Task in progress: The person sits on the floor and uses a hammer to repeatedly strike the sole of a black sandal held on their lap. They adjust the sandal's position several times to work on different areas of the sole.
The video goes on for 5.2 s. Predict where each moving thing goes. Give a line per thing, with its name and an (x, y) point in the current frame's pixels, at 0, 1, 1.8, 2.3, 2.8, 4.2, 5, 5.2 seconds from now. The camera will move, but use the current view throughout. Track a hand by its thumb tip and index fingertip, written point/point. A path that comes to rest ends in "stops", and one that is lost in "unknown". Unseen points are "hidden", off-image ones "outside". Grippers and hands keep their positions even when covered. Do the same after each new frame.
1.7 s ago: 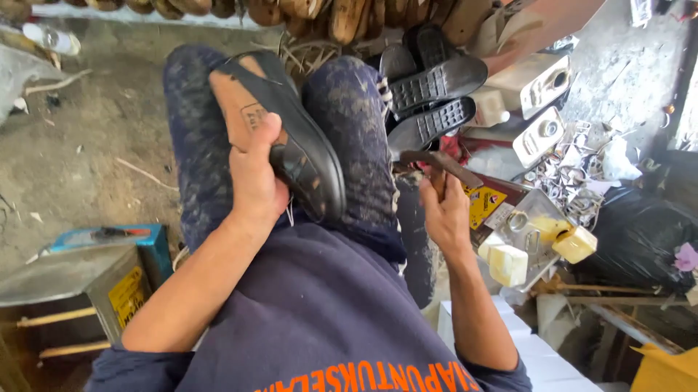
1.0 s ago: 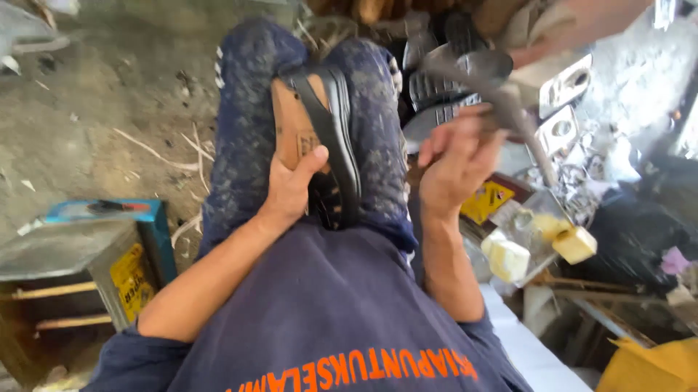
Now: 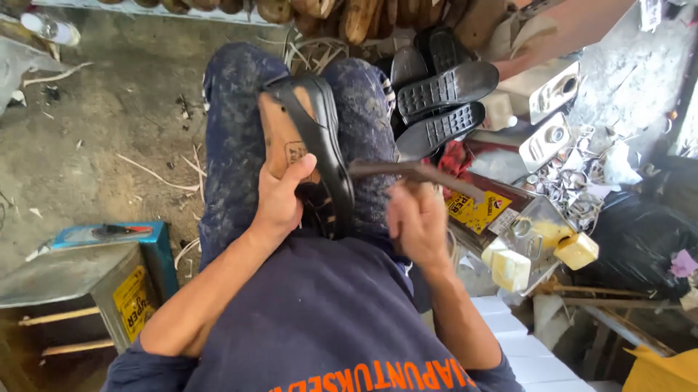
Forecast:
black sandal on a wooden last: (308, 150) (274, 137) (283, 127) (238, 129) (237, 123) (352, 133) (373, 158) (374, 151)
cobbler's hammer with wooden handle: (417, 174) (393, 113) (487, 114) (424, 122) (444, 116) (511, 107) (461, 116) (475, 108)
left hand: (308, 157)/(300, 138) (278, 159)/(262, 127) (283, 155)/(275, 126) (354, 145)/(323, 107) (365, 136)/(321, 107) (383, 147)/(344, 121) (402, 155)/(390, 129) (398, 157)/(386, 130)
right hand: (402, 185)/(393, 193) (346, 134)/(354, 117) (457, 132)/(434, 162) (404, 135)/(410, 141) (431, 126)/(426, 118) (481, 119)/(468, 105) (442, 137)/(452, 154) (473, 121)/(487, 158)

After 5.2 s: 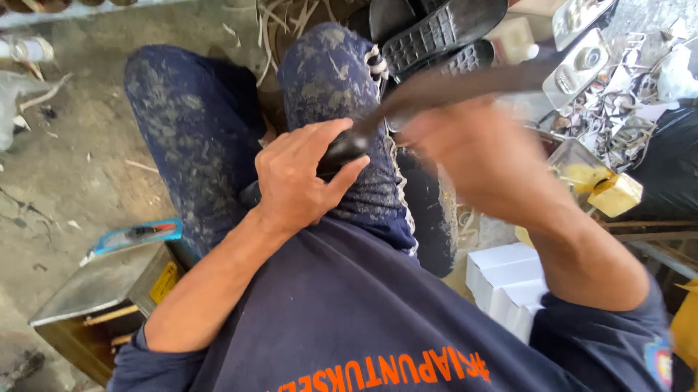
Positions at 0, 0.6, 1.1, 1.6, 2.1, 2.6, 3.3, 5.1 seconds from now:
black sandal on a wooden last: (336, 155) (335, 158) (331, 153) (337, 158) (318, 155) (291, 157) (287, 156) (281, 158)
cobbler's hammer with wooden handle: (442, 90) (453, 90) (443, 107) (428, 86) (431, 120) (408, 40) (465, 41) (373, 145)
left hand: (365, 157)/(348, 127) (368, 161)/(353, 123) (366, 157)/(353, 119) (371, 160)/(357, 124) (350, 148)/(342, 110) (288, 93)/(299, 70) (291, 85)/(300, 68) (276, 181)/(243, 133)
right hand: (441, 107)/(463, 151) (435, 111)/(436, 141) (432, 118)/(428, 142) (446, 79)/(450, 112) (425, 123)/(420, 163) (431, 57)/(394, 98) (417, 90)/(387, 141) (349, 153)/(351, 193)

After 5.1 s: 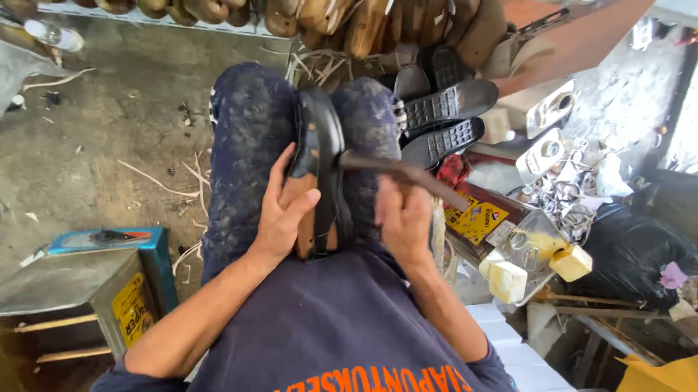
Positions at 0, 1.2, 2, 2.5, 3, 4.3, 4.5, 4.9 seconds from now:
black sandal on a wooden last: (321, 172) (317, 150) (323, 146) (327, 144) (326, 137) (329, 163) (323, 163) (355, 187)
cobbler's hammer with wooden handle: (406, 174) (387, 104) (455, 113) (447, 138) (434, 139) (452, 210) (409, 238) (466, 195)
left hand: (313, 191)/(289, 145) (318, 186)/(294, 139) (318, 170)/(304, 136) (323, 160)/(317, 134) (323, 155)/(318, 130) (298, 140)/(313, 141) (294, 141)/(314, 142) (355, 218)/(338, 167)
right hand: (385, 177)/(377, 213) (398, 109)/(393, 136) (421, 129)/(400, 166) (422, 148)/(404, 184) (417, 154)/(411, 181) (423, 209)/(410, 215) (393, 225)/(402, 213) (452, 202)/(437, 205)

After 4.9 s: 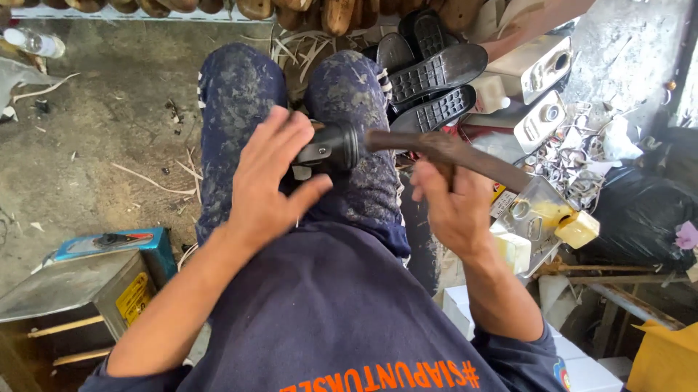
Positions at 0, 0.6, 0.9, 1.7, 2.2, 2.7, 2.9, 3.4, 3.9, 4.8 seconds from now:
black sandal on a wooden last: (324, 149) (313, 126) (311, 116) (261, 126) (283, 112) (279, 111) (289, 110) (274, 114) (285, 111) (291, 108)
cobbler's hammer with wooden handle: (445, 149) (451, 126) (445, 141) (456, 143) (389, 155) (411, 103) (399, 119) (277, 153) (370, 160) (303, 163)
left hand: (327, 182)/(303, 129) (319, 141)/(300, 103) (312, 129)/(294, 91) (170, 147)/(156, 79) (207, 105)/(201, 96) (211, 105)/(208, 98) (218, 104)/(214, 100) (142, 126)/(209, 101) (202, 97)/(210, 101) (170, 106)/(224, 104)
right hand: (430, 159)/(416, 164) (420, 134)/(405, 160) (410, 150)/(390, 163) (430, 142)/(419, 154) (381, 158)/(383, 150) (366, 120)/(374, 122) (339, 126)/(352, 123) (266, 163)/(272, 140) (344, 163)/(361, 159) (302, 181)/(313, 173)

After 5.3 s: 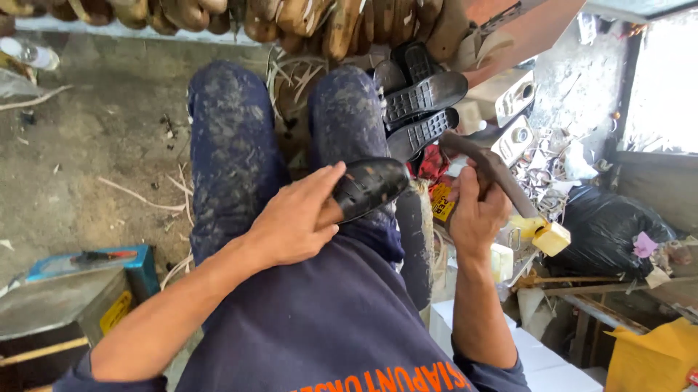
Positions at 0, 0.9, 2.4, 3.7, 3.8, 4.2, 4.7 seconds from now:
black sandal on a wooden last: (351, 194) (310, 161) (278, 193) stops
cobbler's hammer with wooden handle: (487, 166) (379, 63) (349, 229) (349, 229) (349, 229) (349, 229) (367, 216)
loose black rubber sole: (423, 98) (423, 98) (188, 256) outside outside (46, 367) (65, 364)
left hand: (330, 226)/(337, 164) (316, 183)/(289, 136) (145, 270)/(142, 204) (37, 387)/outside (65, 381)/outside (84, 361)/(14, 364) (80, 296)/(28, 284)
right hand: (469, 168)/(462, 164) (351, 86)/(372, 121) (346, 181)/(346, 153) (385, 185)/(392, 159) (384, 194)/(391, 169) (377, 230)/(377, 216) (358, 236)/(381, 222)

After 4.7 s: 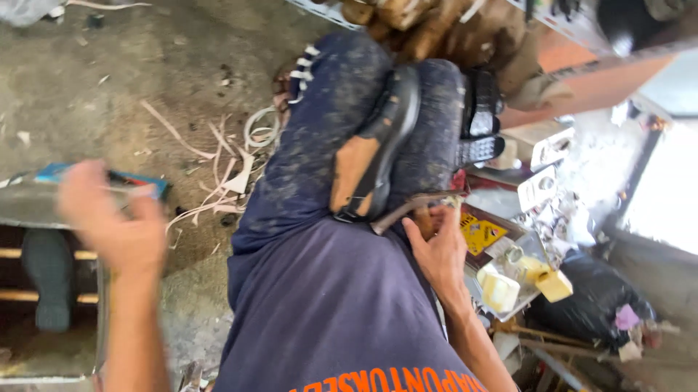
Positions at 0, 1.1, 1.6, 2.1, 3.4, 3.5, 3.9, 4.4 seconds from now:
black sandal on a wooden last: (376, 147) (395, 136) (393, 135) (392, 127) (418, 92) (418, 90) (426, 96) (419, 96)
cobbler's hammer with wooden handle: (420, 207) (528, 41) (512, 98) (467, 153) (473, 117) (533, 108) (483, 139) (547, 121)
left hand: (140, 199)/(96, 171) (396, 184)/(362, 138) (394, 184)/(363, 137) (391, 171)/(358, 125) (401, 111)/(385, 96) (401, 107)/(383, 95) (378, 95)/(388, 83) (414, 118)/(377, 92)
right hand: (407, 224)/(431, 216) (499, 51)/(496, 85) (535, 94)/(526, 110) (457, 149)/(441, 182) (475, 116)/(461, 138) (501, 113)/(475, 143) (467, 136)/(462, 169) (535, 131)/(508, 136)

